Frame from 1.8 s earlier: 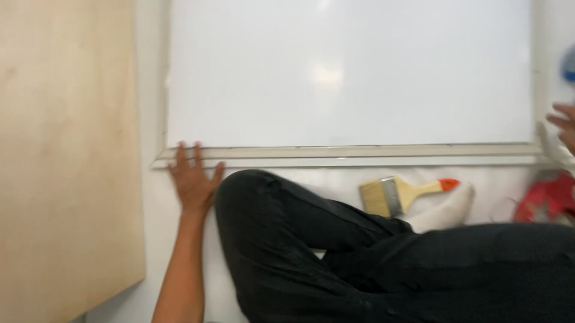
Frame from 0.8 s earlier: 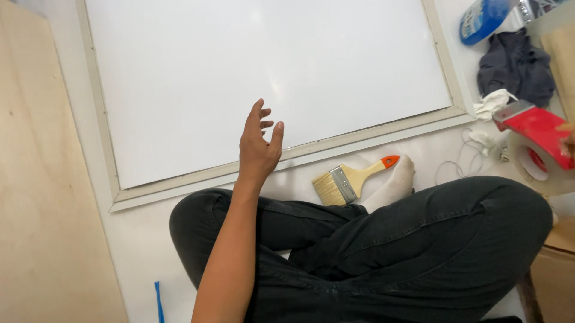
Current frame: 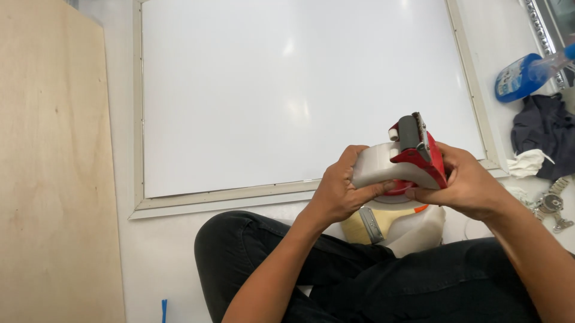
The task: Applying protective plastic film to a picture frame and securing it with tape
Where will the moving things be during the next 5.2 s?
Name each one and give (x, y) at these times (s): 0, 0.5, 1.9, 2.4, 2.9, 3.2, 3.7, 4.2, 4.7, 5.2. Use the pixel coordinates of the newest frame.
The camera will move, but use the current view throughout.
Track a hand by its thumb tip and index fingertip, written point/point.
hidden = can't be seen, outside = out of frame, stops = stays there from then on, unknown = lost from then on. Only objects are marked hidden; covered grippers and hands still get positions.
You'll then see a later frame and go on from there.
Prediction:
red tape dispenser with clear tape roll: (406, 161) (393, 148) (387, 158) (387, 158) (380, 158) (379, 159) (380, 163) (382, 163) (381, 155) (381, 160)
left hand: (391, 188)/(378, 152) (387, 187)/(362, 136) (348, 155)/(348, 155) (355, 155)/(344, 155) (353, 153)/(353, 149) (367, 156)/(368, 156) (366, 159)/(367, 159) (364, 162)/(365, 160) (351, 152)/(350, 151) (345, 147)/(343, 147)
right hand: (417, 201)/(404, 152) (412, 191)/(396, 164) (396, 179)/(404, 148) (398, 180)/(403, 146) (394, 178)/(399, 142) (401, 167)/(395, 140) (390, 180)/(392, 149) (391, 176)/(393, 149) (401, 165)/(395, 142) (392, 172)/(396, 149)

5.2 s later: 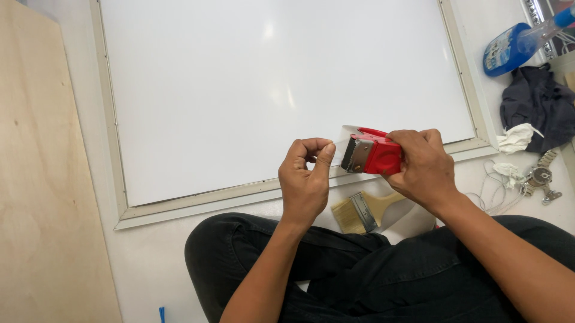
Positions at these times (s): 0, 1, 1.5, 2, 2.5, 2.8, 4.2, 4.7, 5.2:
red tape dispenser with clear tape roll: (373, 153) (368, 164) (378, 161) (483, 115) (500, 194) (483, 192) stops
strip of clear tape: hidden (308, 148) (336, 148) (369, 147) (388, 170) (395, 163) (472, 134) (502, 103) (474, 114)
left hand: (333, 145)/(331, 145) (297, 132)/(299, 133) (355, 142)/(359, 140) (365, 160)/(366, 153) (385, 175)/(385, 160) (394, 169)/(396, 154) (445, 141)/(442, 141) (448, 160)/(441, 136) (439, 162)/(434, 135)
right hand: (385, 163)/(388, 139) (379, 187)/(383, 149) (376, 183)/(392, 150) (494, 134)/(504, 106) (485, 223)/(494, 208) (540, 172)/(542, 167) (510, 125)/(504, 122) (497, 114)/(502, 112) (476, 120)/(477, 123)

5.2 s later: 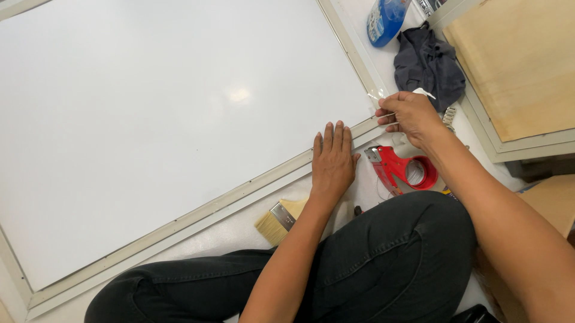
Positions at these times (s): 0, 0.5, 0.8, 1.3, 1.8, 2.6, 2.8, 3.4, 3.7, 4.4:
strip of clear tape: (377, 98) (378, 101) (381, 100) (362, 108) (394, 96) (381, 122) (376, 125) (368, 127) stops
left hand: (358, 153)/(347, 128) (360, 157)/(345, 128) (334, 146)/(300, 126) (233, 150)/(179, 159) (195, 139)/(144, 158) (335, 137)/(342, 130) (336, 137)/(345, 126) (354, 149)/(357, 113) (358, 161)/(364, 110) (358, 168)/(369, 113)
right hand: (380, 104)/(383, 105) (384, 107)/(384, 109) (385, 110)/(386, 109) (371, 113)/(374, 110) (402, 103)/(403, 102) (389, 113)/(391, 118) (383, 116)/(384, 120) (374, 125)/(374, 128) stops

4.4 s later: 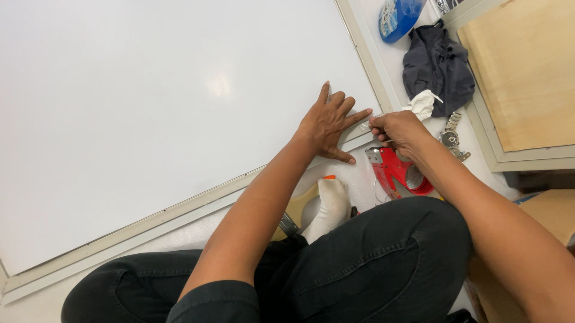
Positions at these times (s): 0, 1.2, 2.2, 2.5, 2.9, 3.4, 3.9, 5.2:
strip of clear tape: (367, 125) (368, 124) (368, 122) (367, 122) (367, 123) (368, 121) (375, 114) (363, 119)
left hand: (353, 165)/(368, 110) (352, 160)/(368, 109) (353, 160)/(364, 108) (353, 160)/(363, 109) (352, 160)/(363, 109) (352, 159)/(364, 109) (357, 151)/(356, 104) (352, 134)/(348, 117)
right hand: (370, 120)/(375, 124) (375, 119)/(378, 126) (377, 118)/(378, 120) (376, 117)/(378, 117) (375, 120)/(375, 120) (379, 121)/(380, 120) (388, 122)/(378, 110) (377, 115)/(365, 117)

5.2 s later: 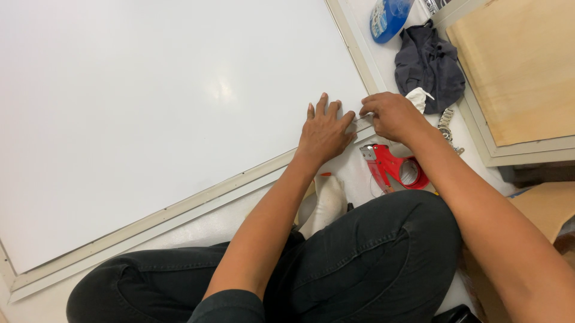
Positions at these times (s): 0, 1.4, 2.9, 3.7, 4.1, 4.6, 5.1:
left hand: (353, 133)/(349, 116) (343, 123)/(344, 113) (347, 135)/(349, 111) (332, 150)/(324, 147) (344, 166)/(336, 136) (354, 157)/(353, 103) (352, 157)/(353, 101)
right hand: (377, 113)/(366, 115) (366, 114)/(365, 114) (383, 113)/(364, 114) (389, 114)/(371, 106) (376, 125)/(364, 118) (369, 125)/(367, 125) (374, 123)/(368, 122)

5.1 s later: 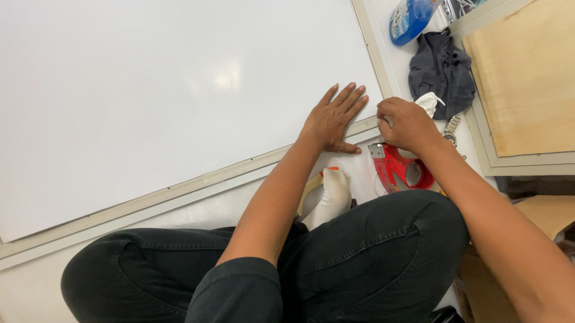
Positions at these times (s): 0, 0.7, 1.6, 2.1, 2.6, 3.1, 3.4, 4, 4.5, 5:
red tape dispenser with clear tape roll: (402, 168) (402, 168) (402, 168) (402, 168) (402, 168) (402, 168) (402, 168) (403, 163) (416, 158) (427, 159)
strip of clear tape: (379, 119) (370, 127) (323, 183) (333, 166) (566, 226) (563, 228) (566, 226) hidden hidden hidden
left hand: (360, 152)/(366, 97) (361, 152)/(366, 98) (316, 186)/(321, 175) (294, 172)/(291, 152) (305, 179)/(299, 155) (305, 180)/(295, 157) (303, 181)/(294, 157) (308, 185)/(303, 185) (310, 194)/(296, 204) (291, 201)/(308, 178)
right hand: (384, 121)/(378, 119) (384, 125)/(369, 133) (326, 188)/(320, 177) (341, 170)/(339, 172) (570, 229)/outside (567, 219)/(567, 229) (570, 224)/outside (416, 172)/(433, 170) (432, 179)/(433, 178) (440, 208)/(436, 171)

